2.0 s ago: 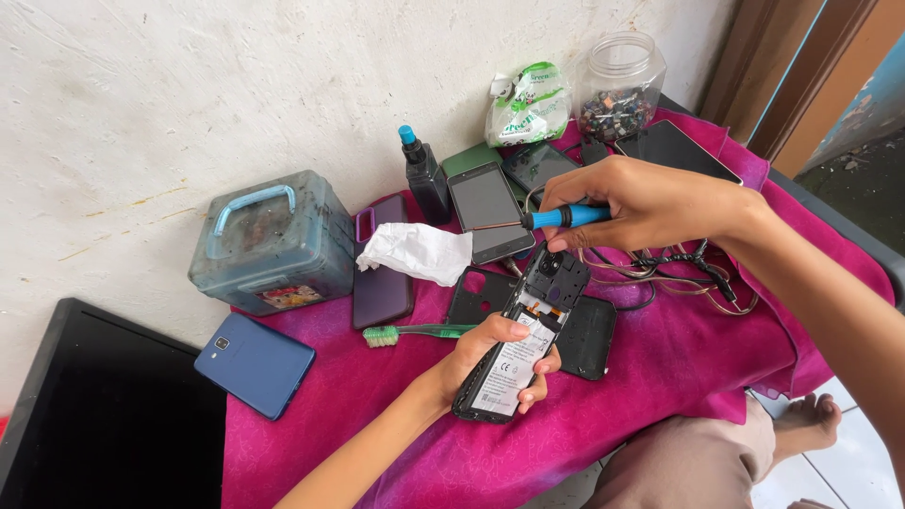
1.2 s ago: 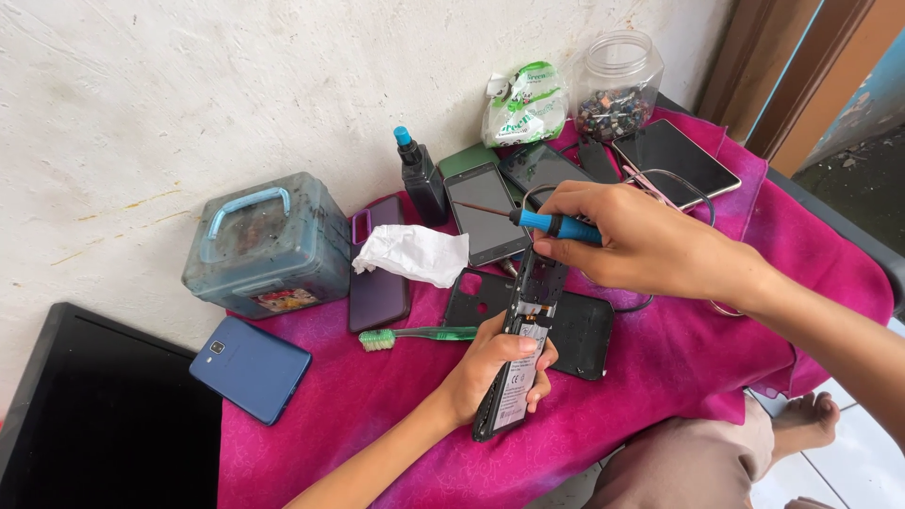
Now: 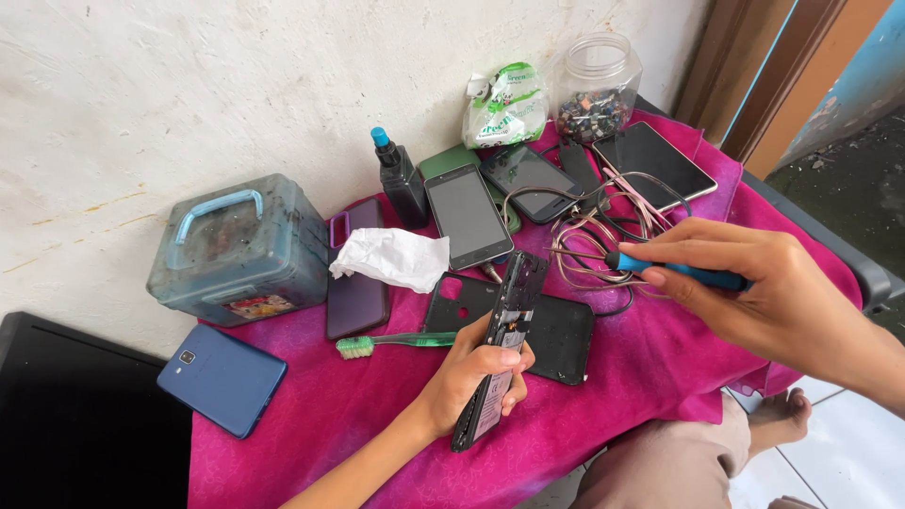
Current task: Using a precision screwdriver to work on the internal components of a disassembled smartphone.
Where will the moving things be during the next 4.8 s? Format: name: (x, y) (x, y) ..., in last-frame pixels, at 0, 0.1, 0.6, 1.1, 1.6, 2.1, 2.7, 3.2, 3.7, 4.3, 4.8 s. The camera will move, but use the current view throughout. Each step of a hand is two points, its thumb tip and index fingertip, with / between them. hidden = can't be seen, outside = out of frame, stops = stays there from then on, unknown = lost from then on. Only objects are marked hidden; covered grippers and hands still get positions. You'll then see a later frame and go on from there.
blue-handled precision screwdriver: (651, 267) (644, 267) (628, 268) (629, 268) (629, 268) (630, 266) (619, 264) (629, 239) (560, 244) (551, 259) (548, 240)
left hand: (518, 357)/(517, 352) (518, 357)/(517, 352) (518, 356)/(517, 350) (517, 356)/(519, 351) (517, 357)/(519, 351) (518, 357)/(517, 350) (520, 356)/(522, 347) (518, 356)/(517, 351) (519, 353)/(532, 333) (516, 351)/(524, 346) (518, 347)/(523, 344)
right hand: (652, 287)/(618, 247) (647, 286)/(610, 251) (632, 288)/(596, 255) (630, 288)/(596, 259) (629, 288)/(596, 255) (631, 286)/(598, 249) (607, 286)/(614, 239) (602, 281)/(612, 245) (522, 264)/(526, 258) (580, 263)/(530, 254) (523, 255)/(521, 250)

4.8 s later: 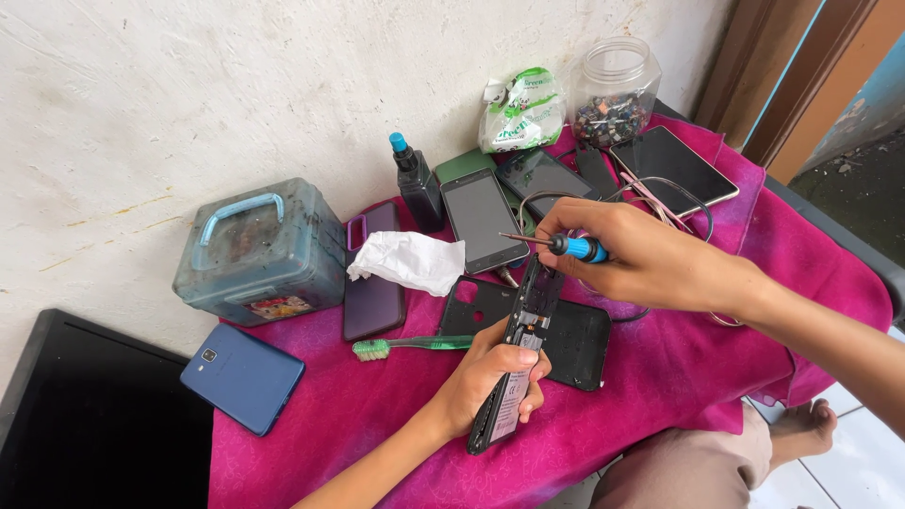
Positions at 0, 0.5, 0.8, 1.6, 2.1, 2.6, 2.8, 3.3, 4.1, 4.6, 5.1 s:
disassembled smartphone with white battery: (515, 353) (512, 346) (510, 344) (503, 347) (498, 344) (492, 336) (492, 336) (490, 330) (489, 335) (488, 335) (495, 331)
blue-handled precision screwdriver: (567, 246) (586, 237) (571, 233) (559, 276) (546, 278) (577, 209) (583, 199) (606, 277) (538, 391) (528, 379) (529, 363)
black plastic motherboard cover: (542, 287) (541, 282) (537, 279) (525, 273) (522, 264) (585, 227) (586, 223) (585, 226) stops
left hand: (535, 353)/(540, 350) (526, 345)/(532, 345) (522, 341)/(527, 343) (514, 334)/(538, 346) (499, 320)/(535, 340) (478, 311)/(527, 330) (477, 301)/(538, 350) (470, 304)/(524, 328) (438, 298)/(523, 277) (449, 302)/(534, 300) (454, 303)/(522, 271)
right hand: (541, 261)/(540, 255) (552, 251)/(550, 260) (545, 252)/(539, 250) (525, 308)/(514, 246) (523, 294)/(511, 242) (558, 243)/(563, 199) (573, 237)/(574, 188) (538, 345)/(537, 259) (525, 411)/(503, 317) (521, 415)/(502, 306) (523, 407)/(505, 308)

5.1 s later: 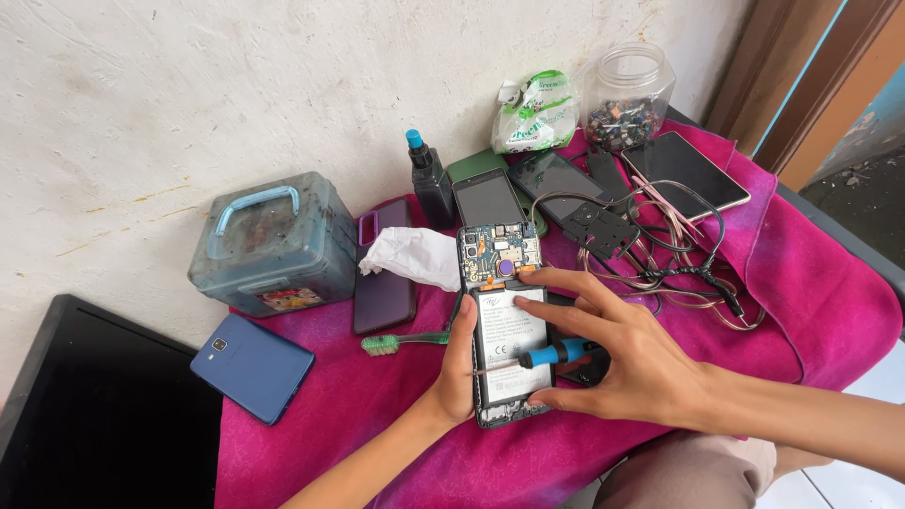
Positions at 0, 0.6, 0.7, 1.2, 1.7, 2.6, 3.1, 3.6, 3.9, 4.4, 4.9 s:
disassembled smartphone with white battery: (506, 325) (503, 330) (500, 329) (504, 334) (505, 336) (511, 337) (513, 338) (520, 344) stops
blue-handled precision screwdriver: (540, 356) (542, 375) (548, 374) (603, 256) (602, 257) (595, 258) (591, 241) (589, 225) (554, 232) (537, 246) (550, 234)
left hand: (467, 296)/(534, 268) (500, 327)/(548, 335) (498, 324)/(540, 338) (506, 337)/(536, 325) (508, 341)/(544, 333) (514, 343)/(542, 332) (522, 346)/(545, 346) (533, 357)/(550, 351) (534, 359)/(549, 359) (532, 363)/(548, 349) (532, 365)/(549, 358)
right hand: (533, 400)/(518, 302) (528, 409)/(511, 309) (537, 416)/(511, 310) (523, 296)/(522, 270) (523, 288)/(521, 273) (517, 298)/(514, 269) (517, 293)/(517, 270) (524, 300)/(535, 266) (526, 303)/(513, 239) (520, 305)/(522, 281) (523, 306)/(516, 272)

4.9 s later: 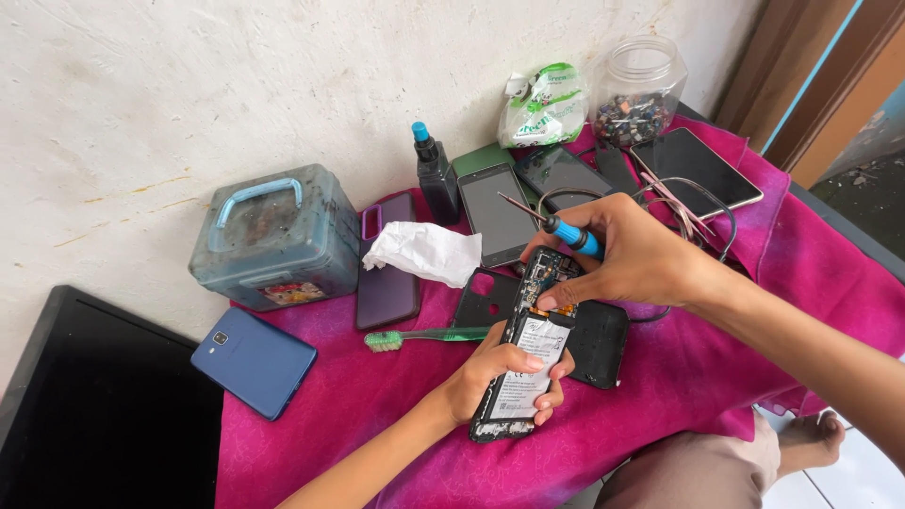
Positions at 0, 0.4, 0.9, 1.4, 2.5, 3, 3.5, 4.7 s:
disassembled smartphone with white battery: (527, 345) (528, 345) (529, 345) (530, 348) (516, 338) stops
blue-handled precision screwdriver: (561, 230) (561, 231) (560, 257) (572, 247) (583, 257) (574, 282) (568, 287) (556, 266)
left hand: (541, 364)/(557, 358) (543, 366)/(555, 355) (541, 364)/(553, 358) (546, 369)/(555, 358) (510, 329)/(548, 336) (511, 329)/(543, 341) (505, 324)/(549, 332) (503, 319)/(539, 332)
right hand: (533, 304)/(526, 269) (533, 304)/(526, 268) (536, 307)/(524, 259) (542, 310)/(523, 257) (550, 291)/(538, 270) (547, 294)/(534, 283) (547, 296)/(536, 286) (535, 286)/(528, 280)

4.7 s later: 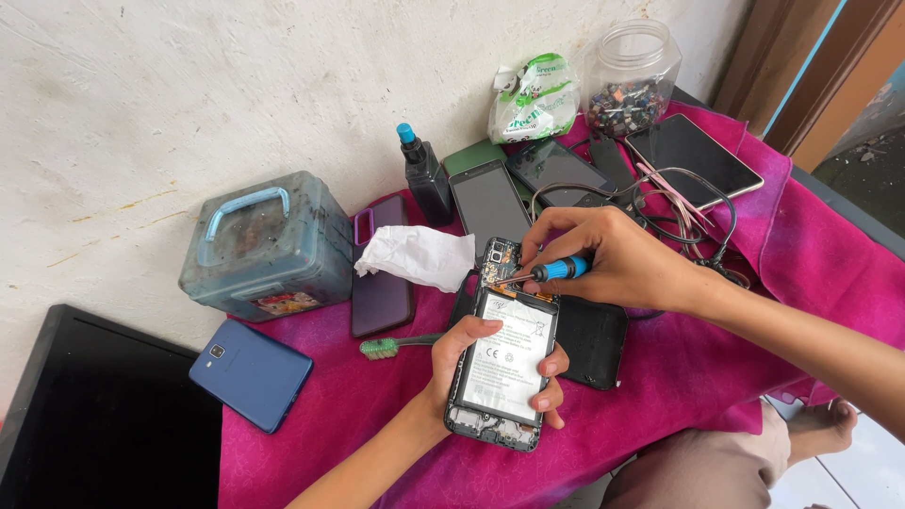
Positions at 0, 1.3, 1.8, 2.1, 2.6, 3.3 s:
blue-handled precision screwdriver: (550, 270) (544, 264) (541, 263) (549, 247) (589, 214) (600, 223)
left hand: (498, 326)/(536, 338) (491, 317)/(531, 331) (488, 310)/(533, 327) (487, 311)/(530, 332) (484, 302)/(519, 326) (457, 277)/(531, 305)
right hand: (528, 291)/(521, 285) (522, 289)/(521, 285) (519, 286)/(521, 289) (520, 269)/(542, 277) (579, 263)/(577, 182) (579, 249)/(597, 215)

